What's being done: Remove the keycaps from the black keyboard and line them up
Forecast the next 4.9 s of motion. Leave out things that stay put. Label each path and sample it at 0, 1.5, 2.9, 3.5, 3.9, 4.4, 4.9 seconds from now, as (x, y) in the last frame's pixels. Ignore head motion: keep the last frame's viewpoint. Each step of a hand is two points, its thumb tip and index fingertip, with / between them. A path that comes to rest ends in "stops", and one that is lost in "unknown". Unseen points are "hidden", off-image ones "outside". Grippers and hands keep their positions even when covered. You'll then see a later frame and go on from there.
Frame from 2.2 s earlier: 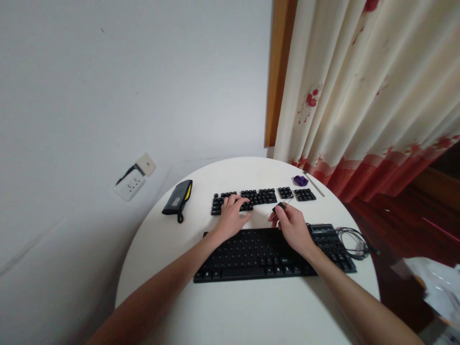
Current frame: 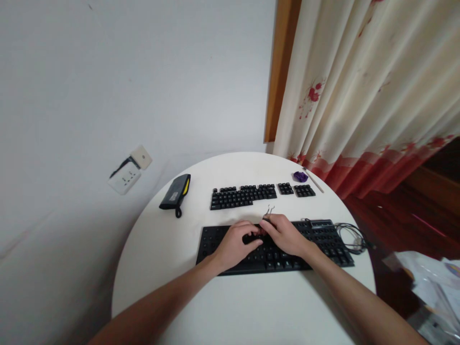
wire keycap puller: (266, 218) (269, 214) (283, 202) (283, 203) (275, 232) (269, 241) (265, 230)
small black keycap: (257, 233) (253, 224) (254, 201) stops
left hand: (261, 242)/(262, 237) (254, 226)/(255, 222) (257, 206)/(255, 193) (255, 206)/(255, 195) (264, 245)/(268, 246) (263, 253)/(267, 254) (273, 263)/(271, 251)
right hand: (260, 221)/(264, 234) (264, 212)/(264, 227) (277, 200)/(275, 216) (277, 201)/(275, 214) (272, 234)/(280, 248) (268, 251)/(281, 258) (263, 236)/(272, 251)

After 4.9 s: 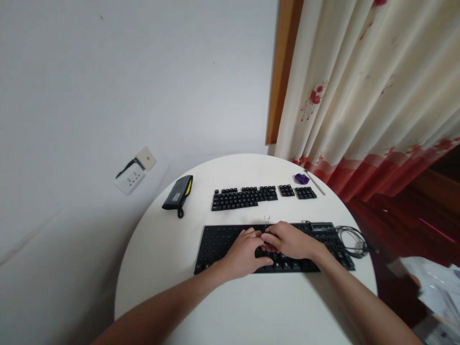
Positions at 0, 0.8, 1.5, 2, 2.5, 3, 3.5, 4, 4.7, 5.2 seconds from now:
wire keycap puller: (266, 232) (271, 216) (268, 217) (283, 208) (290, 201) (291, 200) (290, 201) (279, 234) (280, 241) (276, 239)
small black keycap: hidden (264, 231) (262, 233) (257, 228) (263, 207) stops
left hand: (273, 265)/(271, 253) (264, 242)/(267, 235) (263, 242)/(264, 236) (262, 232)/(261, 228) (267, 213)/(266, 209) (263, 208)/(262, 197) (262, 206)/(260, 194) (268, 242)/(270, 243) (278, 270)/(275, 254) (279, 266)/(274, 255)
right hand: (263, 237)/(272, 253) (265, 217)/(266, 229) (262, 220)/(265, 232) (278, 203)/(275, 216) (289, 195)/(283, 208) (291, 194)/(283, 207) (291, 195)/(283, 208) (275, 234)/(280, 247) (275, 249)/(282, 258) unknown

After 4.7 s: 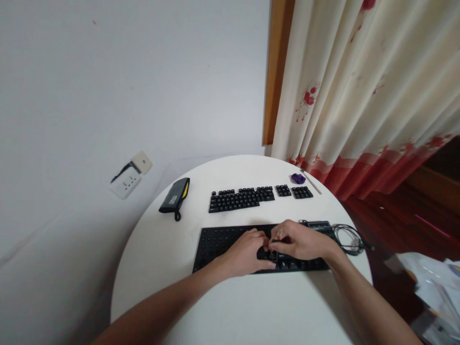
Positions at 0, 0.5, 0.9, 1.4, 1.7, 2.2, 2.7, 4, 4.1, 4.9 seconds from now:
wire keycap puller: (276, 241) (272, 238) (270, 237) (269, 218) (268, 216) (268, 214) (289, 199) (291, 195) (291, 195) (309, 232)
small black keycap: hidden hidden hidden (257, 232) (260, 229) (261, 230) (257, 203) (261, 202) stops
left hand: (275, 270)/(272, 254) (276, 265)/(271, 255) (276, 264)/(271, 255) (261, 238)/(260, 231) (260, 239)/(264, 231) (263, 240)/(264, 235) (259, 207)/(259, 203) (263, 206)/(260, 188) (263, 206)/(260, 189) (286, 262)/(285, 254)

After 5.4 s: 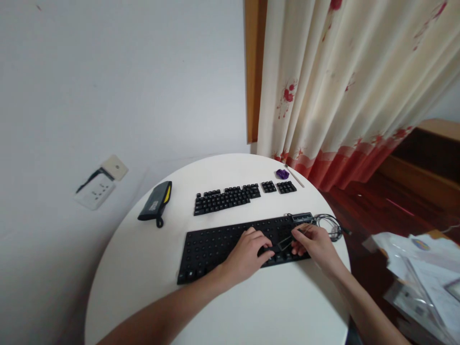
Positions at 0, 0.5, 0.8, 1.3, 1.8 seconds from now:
wire keycap puller: (295, 239) (287, 243) (286, 243) (282, 245) (281, 245)
right hand: (290, 228)/(293, 233) (285, 234)/(291, 241) (285, 237)/(285, 244) (279, 241)/(277, 247) (276, 241)/(275, 249)

